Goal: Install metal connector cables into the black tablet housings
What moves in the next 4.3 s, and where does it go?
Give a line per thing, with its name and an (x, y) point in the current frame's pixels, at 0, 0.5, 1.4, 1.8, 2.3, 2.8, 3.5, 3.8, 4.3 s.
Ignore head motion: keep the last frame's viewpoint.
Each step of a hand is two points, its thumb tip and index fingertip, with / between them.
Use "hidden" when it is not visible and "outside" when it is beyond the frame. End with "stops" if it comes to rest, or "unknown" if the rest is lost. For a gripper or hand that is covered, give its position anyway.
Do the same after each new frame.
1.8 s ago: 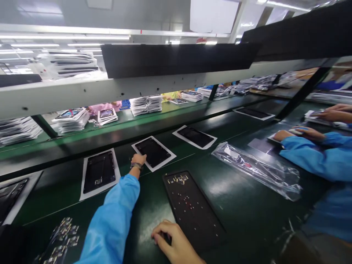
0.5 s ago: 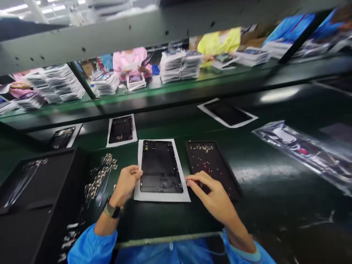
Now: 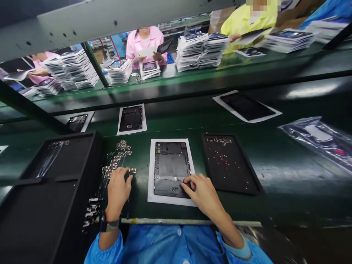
black tablet housing on white sheet: (172, 169) (172, 169) (172, 169) (172, 169) (172, 169) (172, 169) (172, 169) (172, 169) (164, 161)
flex cable with metal connector: (131, 172) (128, 192) (187, 178) (187, 179) (187, 179) (186, 180) (185, 183) (138, 120) (138, 120)
left hand: (133, 174)/(134, 168) (123, 176)/(124, 172) (183, 177)/(178, 178) (184, 177)/(179, 178) (184, 179)/(179, 179) (184, 180)/(179, 180) (182, 182)/(177, 182) (160, 157)/(160, 157) (163, 132)/(162, 132)
right hand: (183, 183)/(183, 184) (184, 183)/(182, 186) (183, 183)/(182, 190) (183, 184)/(183, 190) (184, 186)/(184, 191) (184, 186)/(183, 190) (183, 186)/(183, 190) (184, 184)/(178, 178) (227, 169)/(220, 168)

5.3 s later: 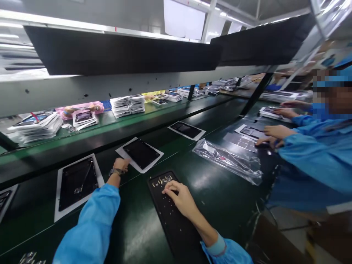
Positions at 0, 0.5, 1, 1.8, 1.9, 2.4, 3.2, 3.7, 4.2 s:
black tablet housing on white sheet: (141, 153) (140, 155) (131, 156) (125, 257) stops
flex cable with metal connector: hidden hidden hidden hidden hidden outside (82, 257) (110, 244) outside
left hand: (130, 158)/(127, 161) (135, 161)/(130, 162) (127, 156)/(125, 156) outside outside outside outside outside/(97, 260) outside
right hand: (165, 188)/(165, 191) (170, 184)/(170, 187) (168, 184)/(168, 188) (161, 199)/(162, 195) (157, 210)/(159, 205) (137, 247)/(136, 252) outside (112, 263)/outside (115, 263)/outside

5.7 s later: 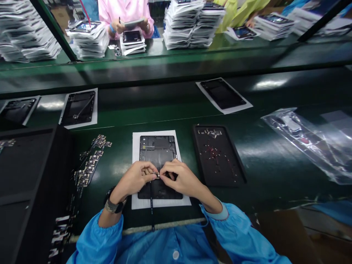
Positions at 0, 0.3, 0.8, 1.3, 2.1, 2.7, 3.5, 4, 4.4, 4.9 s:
flex cable with metal connector: (152, 192) (152, 193) (151, 195) (151, 195) (135, 154) (159, 162) (168, 168) (166, 165) (166, 169) (168, 171)
left hand: (157, 176)/(159, 175) (157, 177)/(158, 177) (157, 180)/(159, 179) (158, 182)/(160, 182) (129, 158)/(124, 149) (157, 172)/(155, 155) (165, 183)/(166, 187) (166, 182)/(164, 174) (166, 186)/(163, 183) (165, 187)/(163, 186)
right hand: (161, 175)/(161, 179) (161, 177)/(161, 180) (160, 181)/(160, 183) (160, 182)/(160, 184) (176, 180)/(178, 183) (172, 186)/(171, 190) (168, 185)/(166, 187) (167, 185)/(165, 188) (167, 186)/(166, 192) (168, 189)/(166, 195)

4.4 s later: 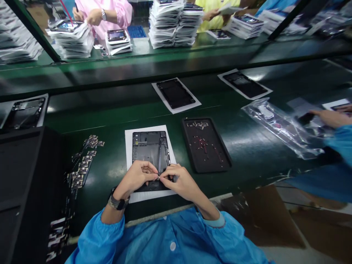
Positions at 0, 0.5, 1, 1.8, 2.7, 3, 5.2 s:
black tablet housing on white sheet: (151, 159) (151, 159) (151, 159) (151, 159) (151, 159) (153, 162) (125, 107)
black tablet housing on white sheet: (175, 93) (175, 93) (175, 93) (175, 93) (175, 93) (152, 94) (155, 151)
flex cable with metal connector: (159, 161) (161, 164) (161, 164) (162, 167) (156, 162) (116, 110) (116, 110)
left hand: (160, 177)/(157, 175) (160, 178)/(158, 177) (159, 178)/(157, 178) (162, 179)/(160, 178) (153, 178)/(155, 178) (140, 153)/(141, 152) (124, 84)/(120, 83)
right hand: (161, 178)/(160, 183) (162, 180)/(161, 185) (161, 179)/(159, 185) (162, 181)/(162, 183) (173, 158)/(168, 157) (171, 103)/(172, 103) (172, 165)/(177, 171)

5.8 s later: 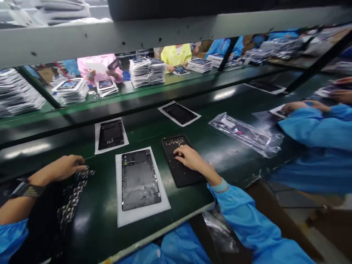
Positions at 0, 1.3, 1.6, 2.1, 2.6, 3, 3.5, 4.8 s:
flex cable with metal connector: hidden (73, 168) (49, 169) (109, 192) (125, 198) (127, 195) (129, 196) (131, 198)
left hand: (85, 165)/(83, 166) (76, 168)/(72, 167) (53, 164)/(51, 163) (110, 179)/(110, 175) (131, 182)/(129, 181) (131, 180)/(130, 179) (134, 180)/(132, 180) (136, 182)/(135, 182)
right hand: (176, 157)/(173, 155) (176, 151)/(178, 150) (175, 152)/(178, 151) (173, 152)/(175, 153) (153, 163)/(154, 164) (173, 154)/(177, 155) (139, 179)/(141, 181) (138, 183)/(141, 185)

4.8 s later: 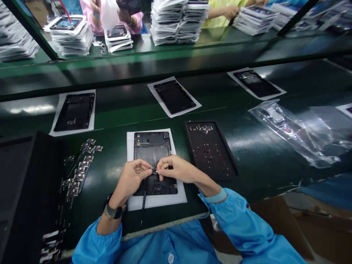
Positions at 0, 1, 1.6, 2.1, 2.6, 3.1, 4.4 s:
flex cable with metal connector: (146, 188) (147, 187) (147, 158) (164, 164) (167, 169) (168, 171) (170, 174)
left hand: (154, 170)/(151, 169) (151, 170)/(148, 166) (143, 165)/(138, 162) (162, 174)/(156, 170) (168, 181)/(161, 176) (167, 182)/(160, 180) (170, 185)/(162, 182)
right hand: (157, 172)/(158, 174) (165, 169)/(163, 167) (168, 173)/(165, 176) (169, 174)/(166, 176) (164, 182)/(165, 189) (164, 183)/(164, 191) (167, 186)/(167, 188)

